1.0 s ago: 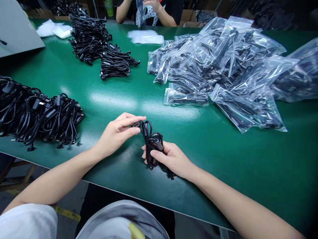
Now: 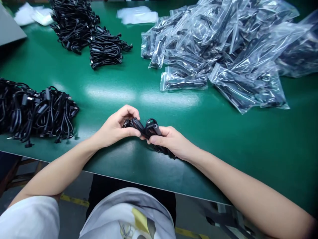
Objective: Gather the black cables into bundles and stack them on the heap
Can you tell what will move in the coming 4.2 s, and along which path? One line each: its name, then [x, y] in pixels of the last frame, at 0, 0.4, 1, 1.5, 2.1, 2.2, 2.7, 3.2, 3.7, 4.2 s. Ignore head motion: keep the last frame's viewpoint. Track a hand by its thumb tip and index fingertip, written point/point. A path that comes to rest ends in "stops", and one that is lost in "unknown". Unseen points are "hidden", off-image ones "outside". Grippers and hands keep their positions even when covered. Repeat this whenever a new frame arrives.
bundle of black cables: [155, 136] [155, 132] [154, 133] [154, 133] [169, 127] [170, 127] [170, 124] [181, 123] [176, 122] [166, 127]
coiled black cable: [137, 126] [139, 124] [137, 126] [140, 126] [162, 124] [163, 124] [162, 121] [171, 119] [167, 120] hidden
left hand: [143, 132]/[137, 120] [136, 122]/[141, 119] [143, 126]/[140, 119] [141, 127]/[140, 117] [151, 152]/[147, 143] [153, 154]/[147, 147] [155, 146]/[147, 148] [153, 146]/[152, 144] [155, 147]/[154, 148] [65, 111]/[59, 102]
right hand: [146, 139]/[143, 142] [143, 139]/[145, 138] [143, 139]/[147, 139] [142, 139]/[145, 137] [156, 122]/[165, 125] [158, 121]/[166, 124] [158, 120]/[158, 121] [157, 135]/[166, 130] [159, 126]/[163, 124] [150, 129]/[155, 123]

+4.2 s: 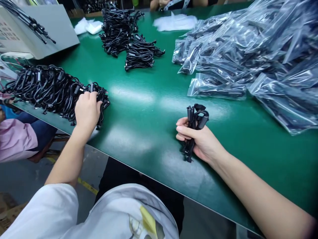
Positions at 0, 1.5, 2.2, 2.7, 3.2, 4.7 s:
bundle of black cables: [193, 129] [192, 134] [184, 137] [183, 137] [182, 137] [202, 125]
coiled black cable: [92, 93] [171, 125] [165, 125] [165, 126] [165, 126] [189, 119]
left hand: [101, 102]/[98, 95] [165, 114]/[161, 106] [170, 124]/[166, 118] [168, 123]/[167, 116] [167, 124]/[169, 113] [169, 144]/[166, 140]
right hand: [175, 129]/[180, 125] [176, 130]/[172, 127] [169, 136]/[168, 135] [168, 137]/[168, 135] [167, 137]/[168, 136] [192, 127]/[183, 121]

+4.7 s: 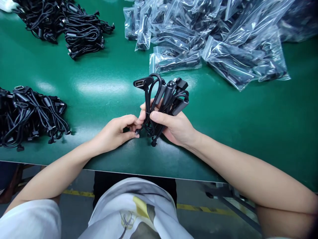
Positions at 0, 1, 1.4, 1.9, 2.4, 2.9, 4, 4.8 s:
bundle of black cables: [162, 106] [152, 123] [161, 118] [165, 109] [169, 104] [169, 106] [144, 126] [144, 126]
coiled black cable: hidden [49, 114] [138, 121] [150, 112] [157, 107] [153, 111] [132, 128] [132, 128]
left hand: [140, 135]/[136, 133] [37, 117]/[36, 105] [127, 128]/[127, 121] [139, 125]/[143, 115] [137, 130]/[142, 117] [138, 138]/[147, 118] [135, 120]/[123, 121] [132, 118]/[128, 115]
right hand: [148, 113]/[142, 108] [135, 123]/[142, 125] [143, 122]/[140, 117] [155, 107]/[148, 106] [160, 105]/[158, 101] [155, 112]/[156, 112] [129, 132]/[134, 125] [131, 132]/[138, 125]

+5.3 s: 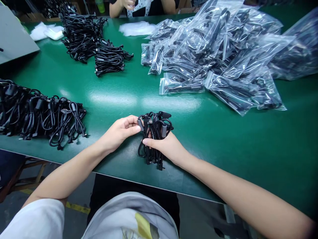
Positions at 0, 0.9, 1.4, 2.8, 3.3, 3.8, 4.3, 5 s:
bundle of black cables: [155, 137] [158, 134] [161, 134] [156, 138] [156, 138] [155, 138] [155, 139] [156, 133]
coiled black cable: hidden [75, 112] [140, 122] [136, 128] [137, 127] [136, 128] [136, 129] [140, 127]
left hand: [142, 128]/[143, 125] [77, 119]/[74, 108] [147, 130]/[148, 121] [137, 120]/[131, 119] [134, 119]/[132, 116] [133, 116]/[130, 111] [133, 117]/[131, 112] [137, 121]/[136, 111]
right hand: [141, 140]/[148, 137] [144, 135]/[144, 128] [148, 134]/[148, 130] [141, 139]/[143, 135] [141, 140]/[143, 136] [143, 141]/[143, 138] [143, 142]/[144, 138] [144, 138]/[146, 131]

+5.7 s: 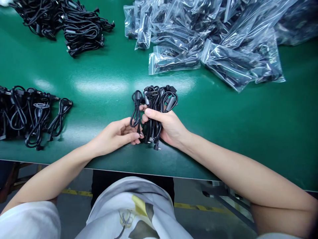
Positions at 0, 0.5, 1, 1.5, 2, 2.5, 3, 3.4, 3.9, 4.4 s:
bundle of black cables: [158, 113] [157, 110] [165, 104] [162, 106] [162, 110] [156, 115] [145, 96] [68, 14] [82, 28] [82, 28]
coiled black cable: [137, 112] [143, 115] [149, 109] [148, 111] hidden hidden hidden hidden hidden hidden
coiled black cable: [60, 118] [60, 118] [60, 118] [60, 118] [60, 118] [69, 113] [72, 108] [84, 105] [75, 105] [121, 120]
left hand: [143, 136]/[141, 132] [145, 139]/[147, 138] [145, 139]/[146, 137] [146, 141]/[148, 133] [141, 141]/[144, 139] [68, 119]/[68, 112] [82, 107]/[91, 104] [87, 109]/[96, 108] [66, 85]/[92, 98] [121, 114]/[129, 116]
right hand: [142, 110]/[142, 110] [143, 110]/[145, 110] [142, 116]/[148, 118] [145, 111]/[150, 113] [146, 109]/[151, 108] [138, 115]/[140, 110] [124, 106]/[126, 101] [66, 23]/outside [58, 23]/[56, 1] [116, 132]/[117, 114]

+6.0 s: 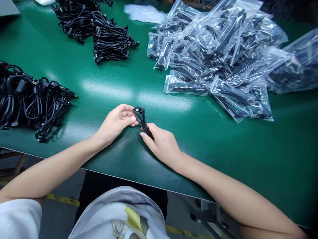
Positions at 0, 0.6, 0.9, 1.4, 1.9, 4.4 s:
coiled black cable: [144, 123] [141, 123] [141, 122] [141, 120] [150, 121] [165, 110]
right hand: [142, 133]/[144, 134] [143, 132]/[143, 129] [144, 133]/[143, 126] [146, 130]/[146, 120] [151, 128]/[148, 123] [229, 89]/[224, 85]

